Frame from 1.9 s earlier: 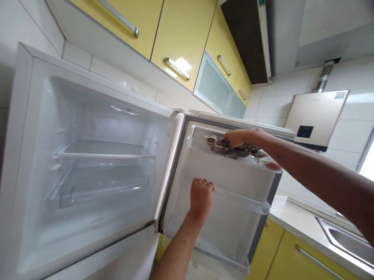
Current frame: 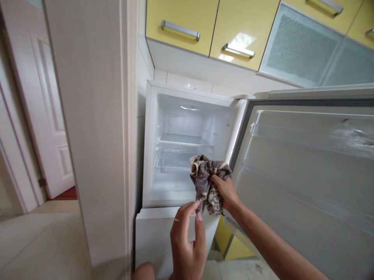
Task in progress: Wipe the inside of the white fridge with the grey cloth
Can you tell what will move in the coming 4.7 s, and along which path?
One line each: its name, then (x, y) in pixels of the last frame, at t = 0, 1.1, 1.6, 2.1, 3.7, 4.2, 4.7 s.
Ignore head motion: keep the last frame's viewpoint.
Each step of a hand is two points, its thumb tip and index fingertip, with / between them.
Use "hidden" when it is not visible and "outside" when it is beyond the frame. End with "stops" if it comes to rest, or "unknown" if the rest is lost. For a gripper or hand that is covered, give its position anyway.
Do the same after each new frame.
grey patterned cloth: (209, 182) (163, 198) (169, 197) (168, 193) hidden hidden (198, 189)
left hand: (196, 215)/(199, 203) (172, 203)/(160, 197) (166, 197)/(163, 198) (167, 190)/(161, 193) unknown
right hand: (209, 177)/(207, 173) (174, 207)/(163, 197) (189, 196)/(186, 183) (182, 196)/(175, 195) unknown

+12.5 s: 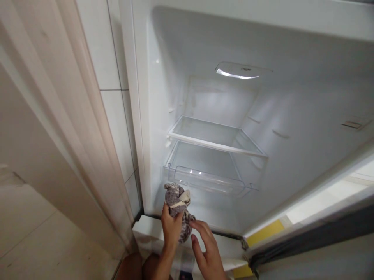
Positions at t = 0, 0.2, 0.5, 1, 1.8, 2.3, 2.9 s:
grey patterned cloth: (179, 207) (177, 216) (197, 217) (208, 192) (188, 161) (179, 151) (184, 134)
left hand: (180, 209)/(176, 203) (185, 224)/(175, 213) (194, 258)/(175, 225) (197, 258)/(185, 219) (156, 159)/(149, 153) (156, 159)/(148, 158) (155, 160)/(146, 161)
right hand: (194, 238)/(188, 224) (191, 236)/(186, 220) (185, 259)/(192, 227) (205, 198)/(205, 195) (185, 153)/(191, 153) (177, 142)/(178, 141) (182, 132)/(184, 128)

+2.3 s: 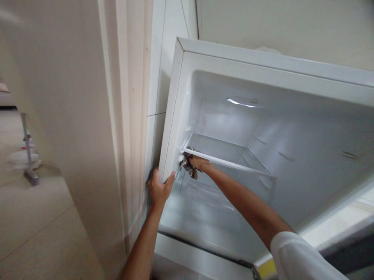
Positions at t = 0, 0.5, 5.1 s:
grey patterned cloth: (189, 165) (193, 149) (225, 159)
right hand: (188, 157)/(189, 155) (192, 147)/(194, 143) (219, 155)/(220, 153)

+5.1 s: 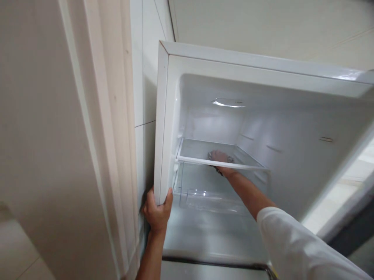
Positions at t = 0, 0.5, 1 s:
grey patterned cloth: (220, 160) (232, 170) (248, 182)

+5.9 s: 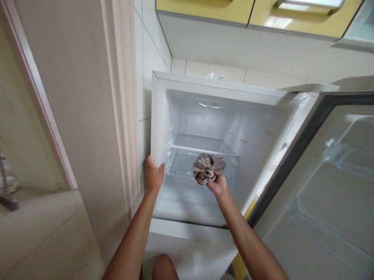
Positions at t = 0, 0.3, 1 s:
grey patterned cloth: (207, 168) (201, 173) (194, 184)
left hand: (162, 164)/(150, 156) (171, 191)/(164, 182) (209, 206)/(189, 183)
right hand: (210, 171)/(209, 166) (204, 178)/(205, 173) (201, 207)/(199, 184)

